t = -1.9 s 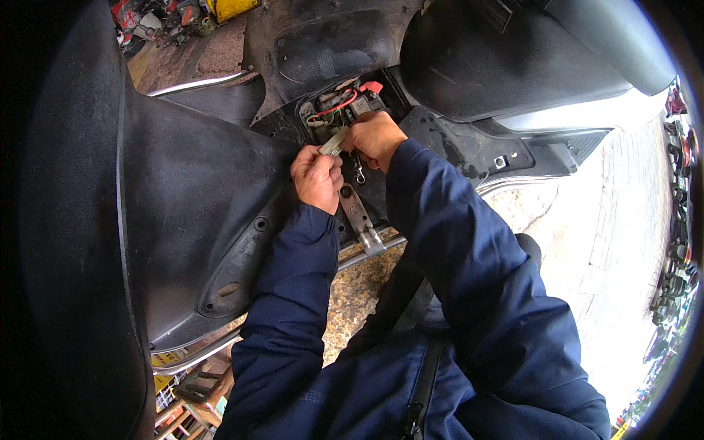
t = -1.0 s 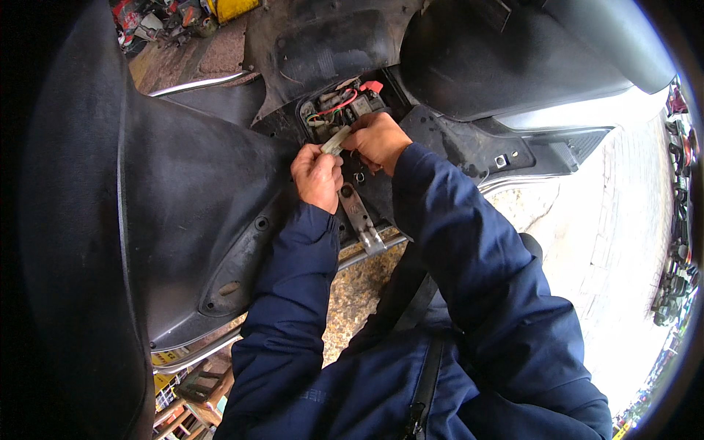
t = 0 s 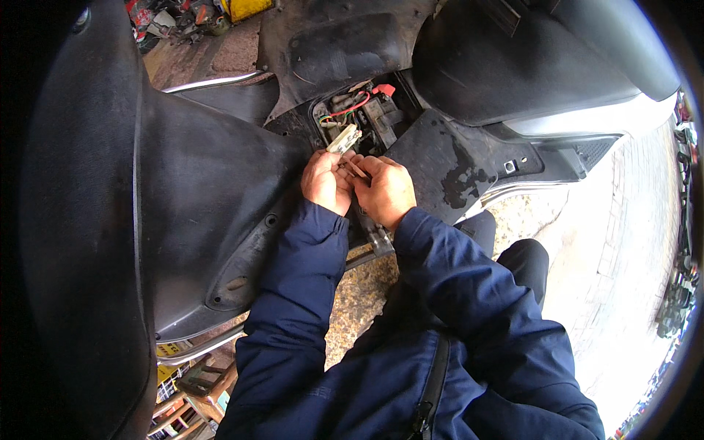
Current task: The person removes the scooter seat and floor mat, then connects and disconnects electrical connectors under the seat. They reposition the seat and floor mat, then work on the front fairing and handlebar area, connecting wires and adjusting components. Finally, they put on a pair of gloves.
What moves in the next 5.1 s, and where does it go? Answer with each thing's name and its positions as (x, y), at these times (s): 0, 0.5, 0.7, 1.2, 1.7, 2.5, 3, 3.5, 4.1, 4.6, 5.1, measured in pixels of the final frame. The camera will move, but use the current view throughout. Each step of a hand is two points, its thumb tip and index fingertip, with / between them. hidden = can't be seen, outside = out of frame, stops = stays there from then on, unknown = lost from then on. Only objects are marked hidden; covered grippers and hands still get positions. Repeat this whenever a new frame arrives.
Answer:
bunch of keys with small metal blade: (359, 172) (367, 163) (371, 157) (369, 129) hidden hidden hidden hidden hidden hidden (363, 132)
small glass tube fuse: hidden (349, 167) (353, 164) (359, 141) (354, 138) (346, 133) (352, 134) (352, 143) (353, 142) (352, 144) hidden
right hand: (356, 179)/(355, 163) (363, 175)/(366, 169) (365, 171)/(368, 170) (371, 143)/(374, 139) (363, 145)/(358, 135) (357, 143)/(351, 132) (363, 142)/(353, 134) (362, 152)/(353, 142) (363, 153)/(350, 142) (363, 153)/(354, 146) (355, 139)/(357, 135)

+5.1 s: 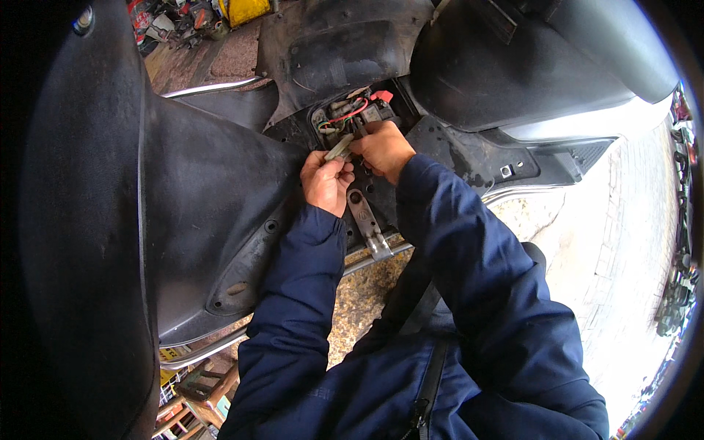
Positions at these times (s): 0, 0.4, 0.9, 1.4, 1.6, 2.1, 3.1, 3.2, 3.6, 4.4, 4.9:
white plastic fuse holder: (339, 147) (338, 147) (340, 149) (340, 150) (343, 148) (346, 154) (347, 163) (349, 161) (353, 153) (343, 141) hidden
bunch of keys with small metal blade: (361, 137) (359, 153) (359, 155) (362, 150) (365, 143) (364, 140) (484, 205) (483, 224) (489, 237) (502, 254) (500, 252)
left hand: (339, 158)/(336, 154) (337, 157)/(335, 152) (337, 156)/(336, 152) (339, 159)/(338, 153) (333, 158)/(336, 149) (341, 155)/(340, 152) (352, 161)/(352, 145) (353, 156)/(355, 142) (350, 146)/(353, 131) (351, 158)/(352, 149) (347, 154)/(348, 151)
right hand: (353, 145)/(355, 141) (350, 143)/(351, 134) (351, 145)/(353, 136) (352, 147)/(353, 138) (356, 145)/(355, 135) (352, 142)/(355, 137) (483, 189)/(479, 191) (483, 206)/(480, 206) (492, 224)/(489, 224) (505, 239)/(501, 237) (502, 244)/(497, 244)

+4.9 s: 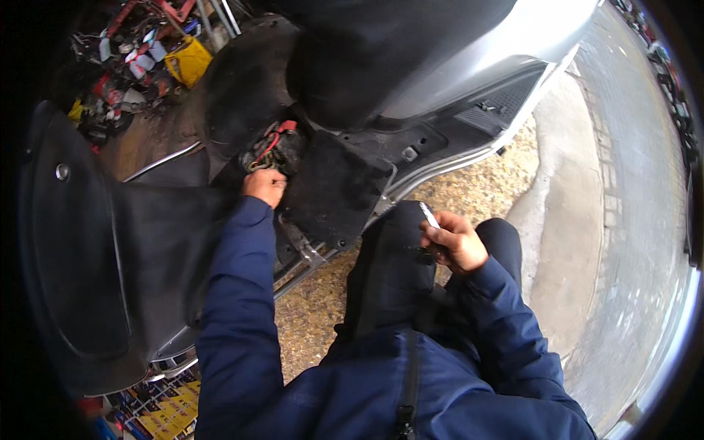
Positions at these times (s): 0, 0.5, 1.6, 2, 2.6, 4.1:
bunch of keys with small metal blade: (431, 236) (434, 239) (356, 227) (344, 220) (339, 231) (359, 251)
black plastic battery cover panel: (333, 187) (333, 187) (305, 192) (287, 198) (278, 200) (280, 156)
left hand: (281, 182)/(283, 179) (286, 184)/(274, 185) (269, 211)/(273, 199) (256, 226)/(257, 209) (279, 240)/(267, 216) (247, 176)/(248, 160)
right hand: (430, 229)/(426, 229) (431, 234)/(428, 234) (349, 229)/(354, 233) (338, 223)/(341, 226) (331, 232)/(336, 236) (355, 245)/(356, 249)

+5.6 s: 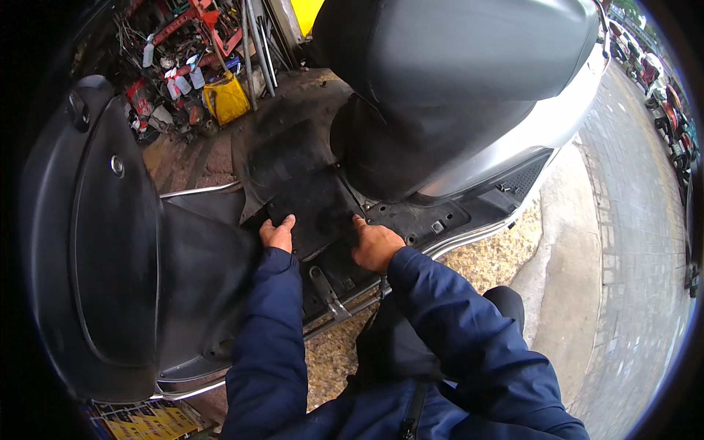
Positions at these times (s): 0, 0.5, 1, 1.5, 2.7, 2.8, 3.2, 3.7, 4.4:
bunch of keys with small metal blade: hidden hidden (387, 289) (396, 310) (357, 228) (236, 114) (134, 4) (126, 48) hidden
left hand: (292, 214)/(285, 212) (305, 224)/(288, 218) (285, 247)/(281, 238) (387, 297)/(386, 295) (266, 384)/(275, 383) (167, 418)/(182, 422) unknown
right hand: (358, 251)/(363, 215) (360, 252)/(363, 217) (387, 294)/(384, 285) (395, 321)/(391, 315) (378, 249)/(349, 229) (229, 125)/(223, 126) (119, 2)/(124, 22) (117, 46)/(119, 55) (86, 113)/(88, 118)

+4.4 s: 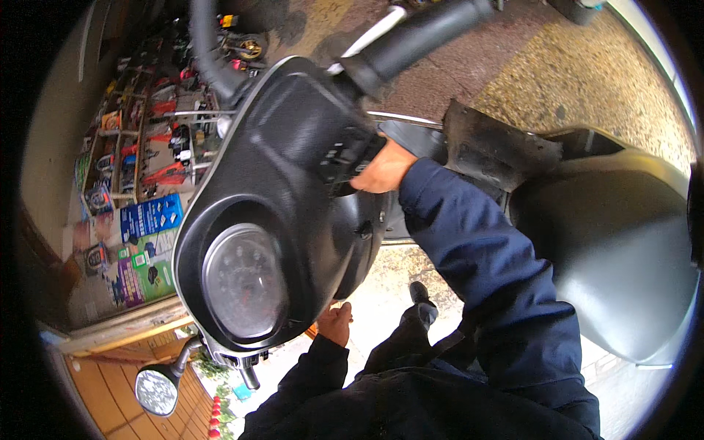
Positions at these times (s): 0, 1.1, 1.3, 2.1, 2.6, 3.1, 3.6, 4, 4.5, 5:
left hand: (348, 304)/(341, 300) (359, 300)/(359, 298) (349, 298)/(349, 290) (347, 300)/(345, 292) (346, 302)/(346, 293) (346, 303)/(347, 298) (348, 304)/(347, 299) (346, 302)/(349, 304) (347, 302)/(348, 297) (347, 303)/(348, 304)
right hand: (344, 174)/(338, 157) (357, 181)/(343, 161) (339, 178)/(322, 157) (328, 166)/(313, 162) (334, 166)/(323, 160) (348, 167)/(328, 155) (346, 164)/(337, 151) (356, 165)/(347, 151) (346, 170)/(336, 159) (338, 182)/(324, 165)

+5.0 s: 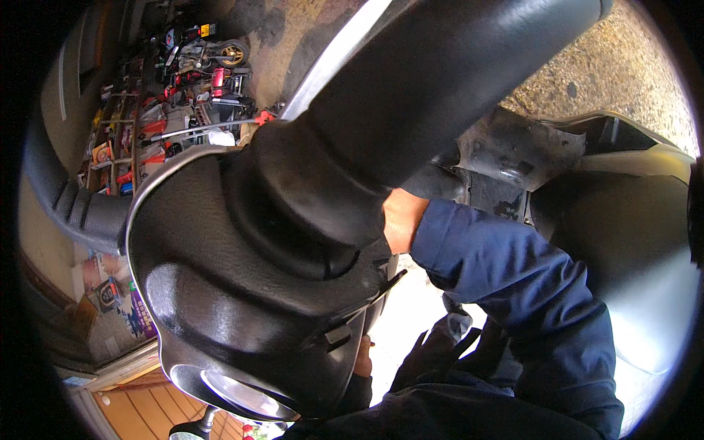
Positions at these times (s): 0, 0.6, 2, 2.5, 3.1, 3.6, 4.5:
left hand: (365, 335)/(367, 333) (365, 336)/(363, 325) (391, 325)/(391, 317) (373, 355)/(365, 348) (373, 350)/(367, 344) (365, 340)/(360, 333) (294, 310)/(298, 307)
right hand: (336, 236)/(315, 218) (323, 237)/(311, 227) (401, 182)/(402, 152) (421, 192)/(425, 164) (388, 189)/(395, 170) (435, 179)/(444, 161) (392, 302)/(395, 298)

